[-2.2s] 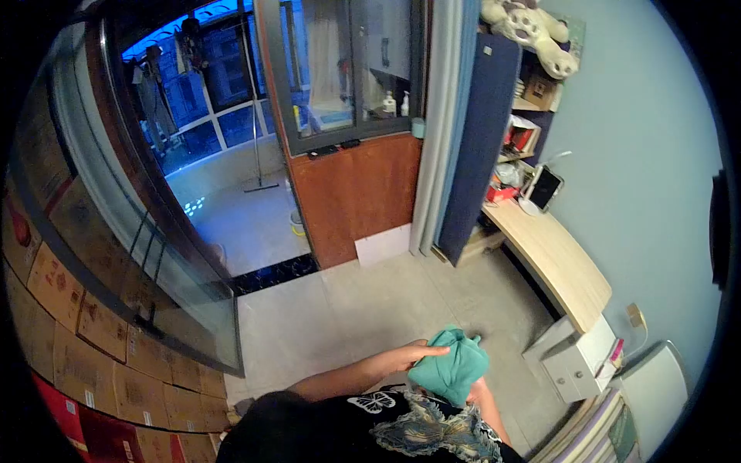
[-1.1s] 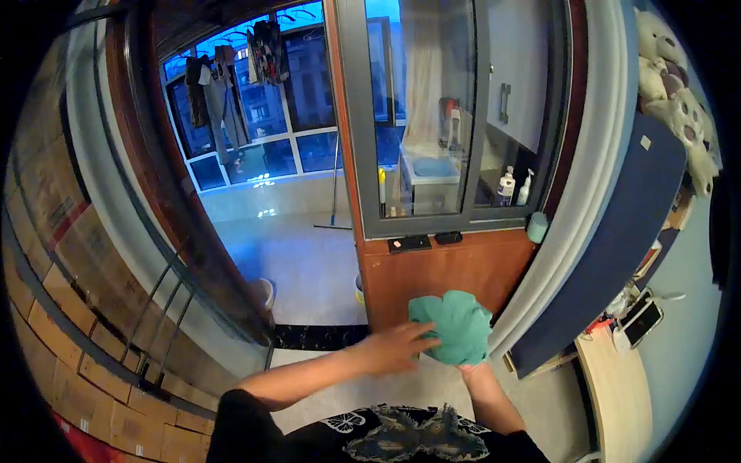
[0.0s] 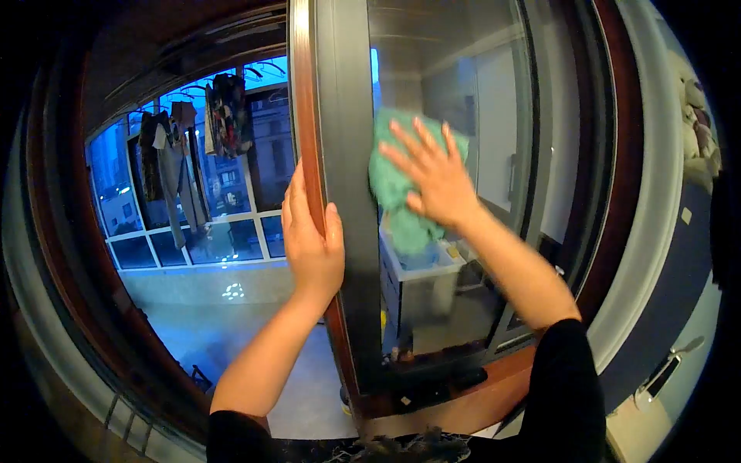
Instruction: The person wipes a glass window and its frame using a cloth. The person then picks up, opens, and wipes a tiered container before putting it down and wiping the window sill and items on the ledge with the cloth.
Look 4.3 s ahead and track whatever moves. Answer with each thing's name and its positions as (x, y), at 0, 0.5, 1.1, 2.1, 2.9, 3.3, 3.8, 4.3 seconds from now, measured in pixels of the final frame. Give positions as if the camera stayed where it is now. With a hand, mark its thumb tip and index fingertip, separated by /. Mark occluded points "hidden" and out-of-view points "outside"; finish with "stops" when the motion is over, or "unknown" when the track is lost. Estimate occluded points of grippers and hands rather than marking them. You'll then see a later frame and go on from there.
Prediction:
green cloth: (411, 179) (394, 35) (474, 29) (456, 209) (522, 187) (533, 154) (489, 309) (491, 325)
left hand: (328, 209)/(297, 166) (330, 216)/(296, 185) (334, 213)/(295, 180) (330, 211)/(291, 182) (319, 212)/(280, 189) (317, 211)/(281, 188) (329, 212)/(296, 188) unknown
right hand: (407, 193)/(380, 143) (387, 19)/outside (462, 18)/outside (458, 233)/(440, 214) (510, 212)/(517, 174) (519, 175)/(527, 136) (481, 317)/(482, 299) unknown

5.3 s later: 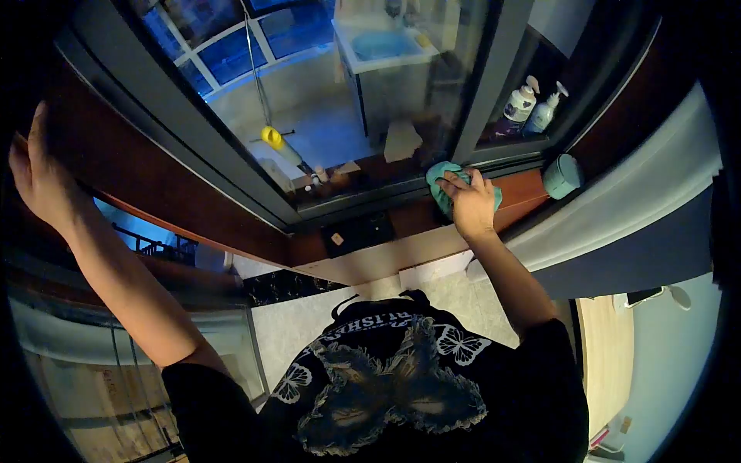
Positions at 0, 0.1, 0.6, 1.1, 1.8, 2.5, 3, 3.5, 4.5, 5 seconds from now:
green cloth: (456, 188) (449, 190) (379, 221) (513, 46) hidden hidden hidden hidden hidden (111, 59)
right hand: (448, 199)/(434, 184) (449, 203)/(437, 183) (395, 218)/(381, 187) (518, 69)/(552, 29) unknown

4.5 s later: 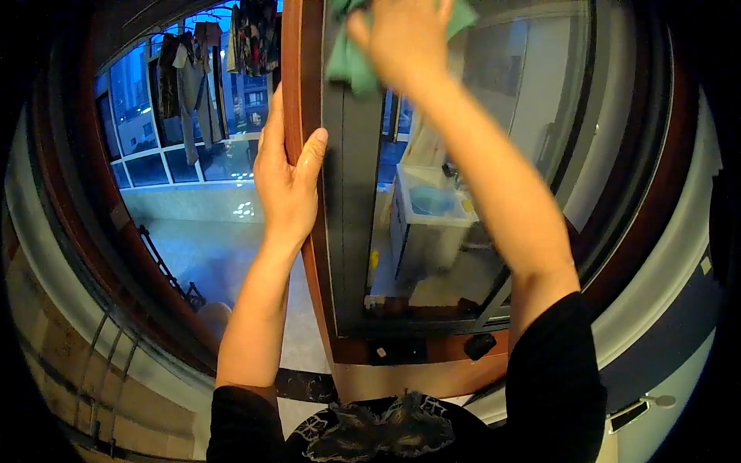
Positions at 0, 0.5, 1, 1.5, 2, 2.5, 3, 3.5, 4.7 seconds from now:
green cloth: (376, 46) (366, 158) (347, 119) (355, 302) (378, 326) (456, 335) (533, 237) outside (542, 123)
left hand: (321, 130)/(280, 90) (328, 125)/(289, 85) (321, 124)/(293, 89) (318, 139)/(306, 97) (292, 120)/(262, 86) (278, 124)/(245, 86) (255, 127)/(228, 101) (251, 138)/(219, 111) (237, 128)/(215, 95)
right hand: (360, 16)/outside (382, 170)/(343, 139) (330, 54)/(350, 5) (356, 317)/(341, 306) (385, 343)/(373, 332) (464, 338)/(455, 324) (522, 258)/(552, 230) outside (546, 89)/(559, 53)

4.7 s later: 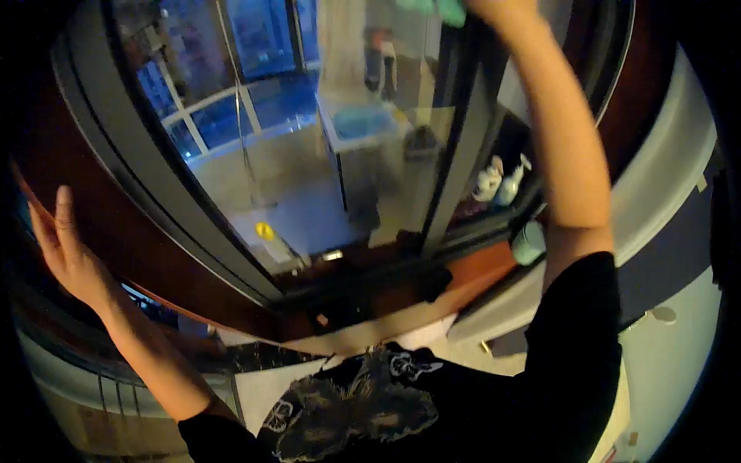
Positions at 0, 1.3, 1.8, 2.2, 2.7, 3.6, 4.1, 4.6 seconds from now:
green cloth: (435, 8) (388, 259) (311, 290) (341, 297) (403, 302) (309, 306) (263, 312) (312, 305)
left hand: (61, 199)/(40, 177) (138, 85)/(120, 33) (110, 102)/(93, 50) (72, 140)/(56, 114) (100, 308)/(73, 309) (299, 349)/(287, 334) (292, 373)/(286, 365) (310, 368)/(306, 362)
right hand: outside (380, 274)/(389, 259) (314, 293)/(316, 278) (352, 284)/(337, 280) (424, 292)/(398, 292) (318, 320)/(312, 301) (267, 312)/(258, 308) (314, 301)/(315, 299)

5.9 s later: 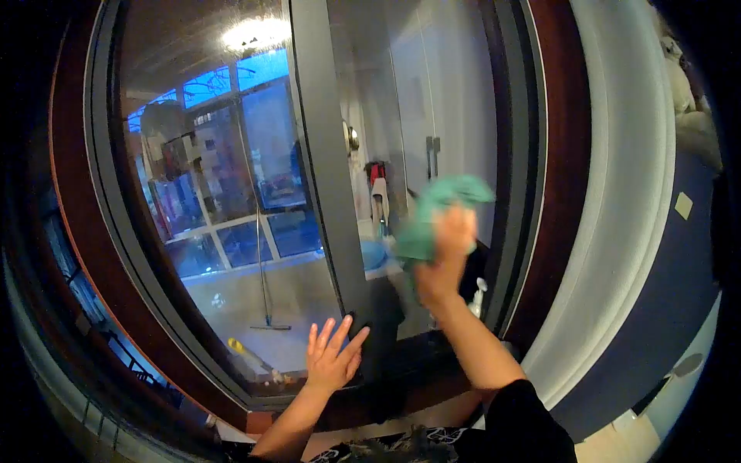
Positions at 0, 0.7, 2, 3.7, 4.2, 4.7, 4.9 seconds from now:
green cloth: (438, 220) outside outside hidden (413, 243) (398, 138) (429, 212)
left hand: (355, 349)/(364, 331) (366, 336)/(375, 313) (370, 342)/(375, 320) (365, 336)/(374, 319) stops
right hand: (421, 246)/(429, 209) outside outside (462, 83)/(470, 63) (419, 255)/(404, 235) (390, 101)/(375, 74) (410, 180)/(407, 149)

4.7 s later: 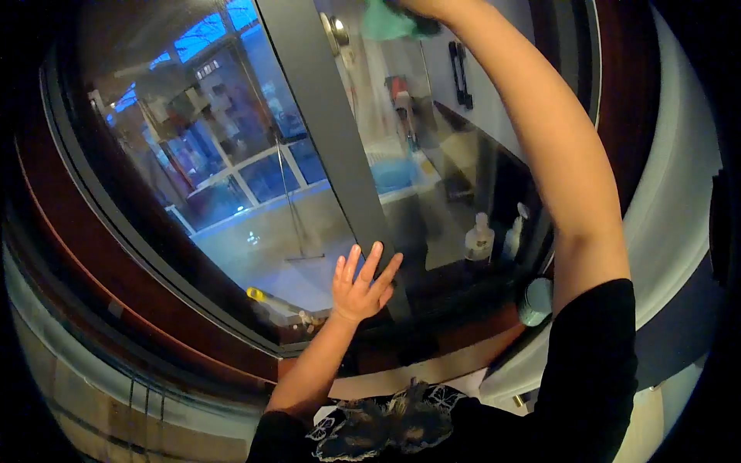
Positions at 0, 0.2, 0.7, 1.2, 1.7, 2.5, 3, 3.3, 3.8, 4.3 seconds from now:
green cloth: (394, 20) (454, 115) (436, 284) (521, 235) (504, 275) (446, 309) (499, 334) (484, 377) (491, 292) (440, 323)
small black case: (418, 350) (418, 350) (418, 350) (418, 350) (418, 350) (418, 350) (417, 346) (414, 348) (394, 352) (385, 356)
left hand: (389, 279)/(398, 257) (388, 277)/(398, 256) (387, 277)/(398, 256) (389, 276)/(399, 257) (389, 276)/(401, 258) (386, 276)/(400, 258) (409, 353)/(409, 334) (407, 366)/(401, 342) (382, 368)/(378, 346) (376, 372)/(371, 351)
right hand: outside (422, 74)/(408, 31) (441, 295)/(423, 281) (507, 252)/(522, 227) (494, 278)/(502, 275) (443, 309)/(437, 296) (511, 328)/(502, 317) (511, 360)/(485, 351) (495, 302)/(499, 288) (446, 321)/(447, 315)

